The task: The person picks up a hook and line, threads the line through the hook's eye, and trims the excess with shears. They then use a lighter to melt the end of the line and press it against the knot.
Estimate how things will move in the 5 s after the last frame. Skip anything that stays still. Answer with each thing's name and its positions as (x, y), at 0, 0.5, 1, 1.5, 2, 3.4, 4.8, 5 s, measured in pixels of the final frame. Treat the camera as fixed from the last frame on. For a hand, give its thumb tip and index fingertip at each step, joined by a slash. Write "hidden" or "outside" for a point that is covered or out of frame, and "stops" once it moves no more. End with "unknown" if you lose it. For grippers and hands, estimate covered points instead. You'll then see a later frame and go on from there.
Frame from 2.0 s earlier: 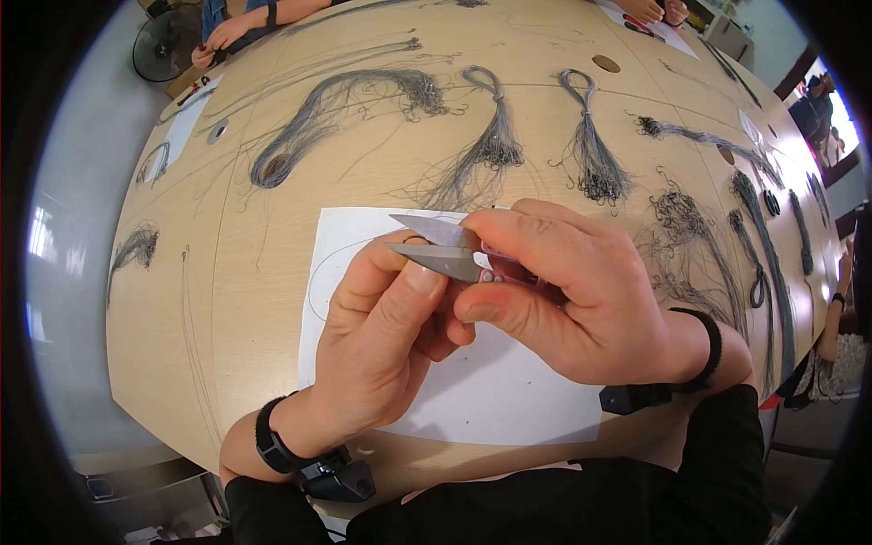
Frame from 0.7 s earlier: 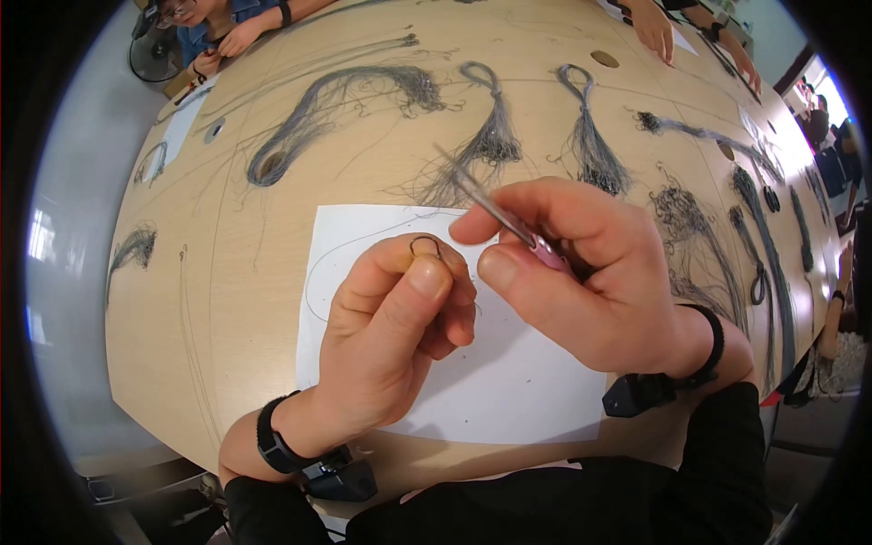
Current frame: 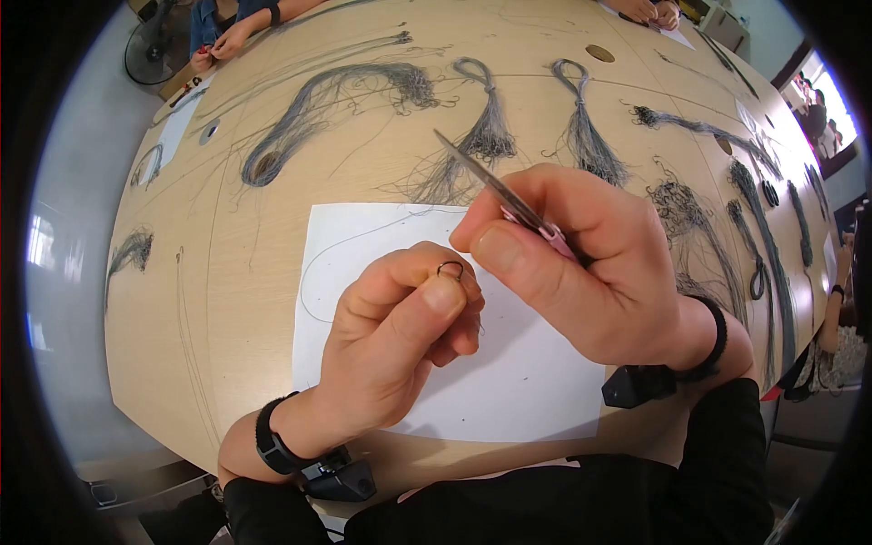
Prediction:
pink-handled thread snips: (531, 221) (517, 220) (510, 223) (513, 216) (514, 216) (504, 284) (507, 277) (507, 277)
fishing hook with thin line: (451, 268) (455, 262) (448, 262) (454, 260) (453, 258) (410, 215) hidden hidden
left hand: (438, 282)/(459, 271) (445, 286)/(466, 269) (449, 290)/(449, 270) (448, 283)/(457, 263) (451, 287)/(452, 265) (417, 233)/(428, 221) unknown
right hand: (491, 257)/(477, 238) (480, 250)/(468, 247) (471, 251)/(464, 245) (473, 241)/(463, 247) (471, 239)/(462, 242) (476, 257)/(456, 219) (322, 281)/(317, 267) (397, 486)/(395, 474)

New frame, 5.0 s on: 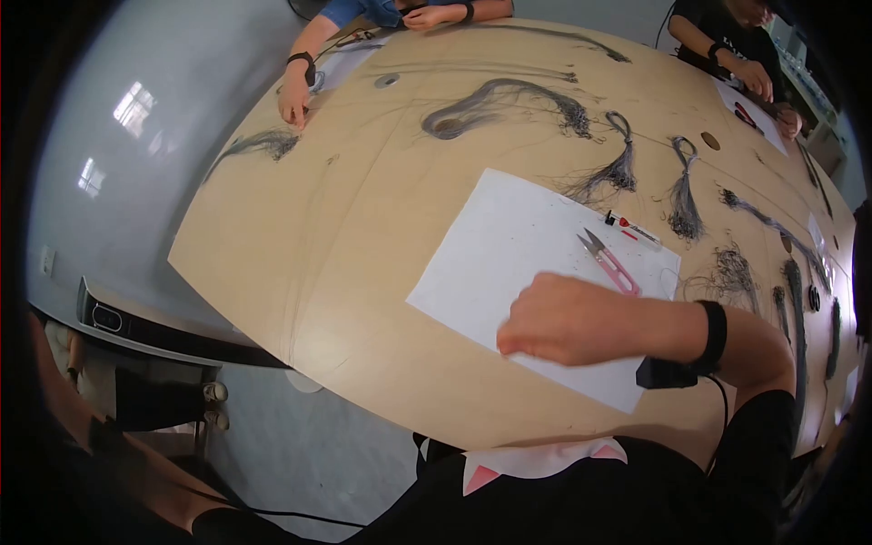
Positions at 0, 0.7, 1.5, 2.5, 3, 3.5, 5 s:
right hand: (519, 349)/(516, 346) (614, 326)/(618, 321) (737, 268)/(740, 260) (735, 227)/(736, 225) (734, 222)/(735, 224) (733, 218)/(737, 220) (637, 216)/(642, 204)

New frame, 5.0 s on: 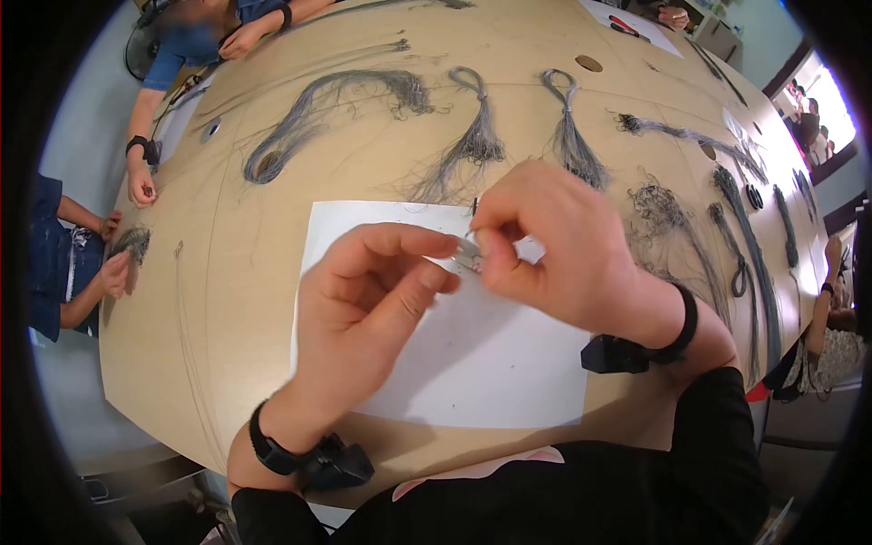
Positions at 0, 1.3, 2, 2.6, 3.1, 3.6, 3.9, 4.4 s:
fishing hook with thin line: (471, 234) (462, 227) (481, 259) (475, 245) (484, 268) stops
left hand: (433, 284)/(431, 244) (461, 257)/(477, 246) (474, 274)/(476, 267) (469, 263)/(466, 241) (462, 267)/(469, 259) (456, 260)/(461, 261) (461, 265)/(466, 266) (462, 266)/(469, 264)
right hand: (494, 235)/(494, 222) (501, 235)/(487, 230) (506, 253)/(506, 246) (502, 245)/(504, 240) (510, 260)/(503, 255) (503, 251)/(483, 242) (508, 251)/(494, 248) (501, 254)/(493, 245)

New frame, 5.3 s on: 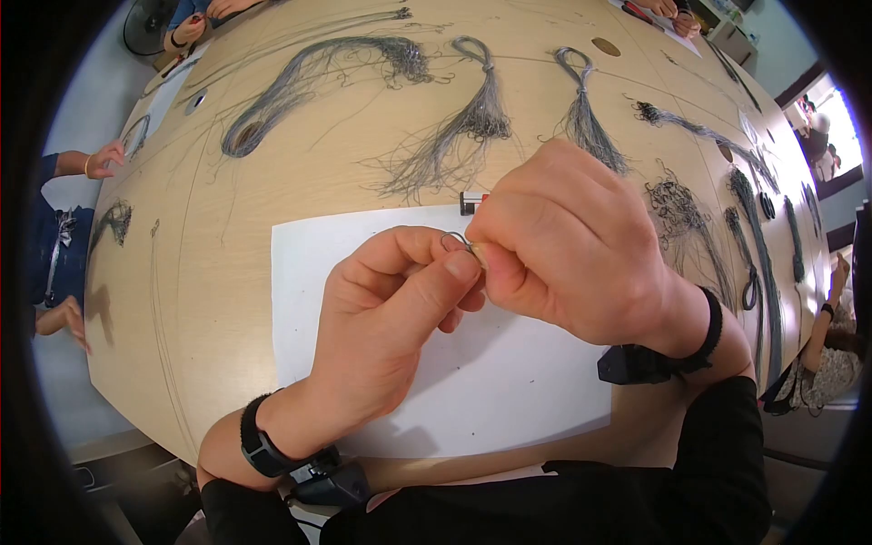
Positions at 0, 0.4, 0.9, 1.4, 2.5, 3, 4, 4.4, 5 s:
pink-handled thread snips: (509, 283) (509, 283) (509, 283) (509, 283) (509, 283) (509, 283) (509, 283) (509, 283) (475, 272)
fishing hook with thin line: (462, 240) (455, 250) (459, 253) (461, 242) (464, 238) (461, 244) (471, 243) (458, 238) (392, 187)
left hand: (457, 257)/(465, 256) (460, 271)/(463, 269) (463, 267)/(467, 265) (453, 255)/(466, 258) (460, 266)/(476, 260) (460, 261)/(476, 256) (469, 276)/(481, 260) (462, 265)/(474, 254) (397, 205)/(413, 209)
right hand: (495, 236)/(497, 223) (502, 243)/(493, 232) (508, 248)/(499, 244) (502, 243)/(503, 240) (490, 243)/(504, 235) (483, 249)/(498, 238) (491, 227)/(493, 243) (487, 239)/(491, 230) (507, 314)/(503, 288)

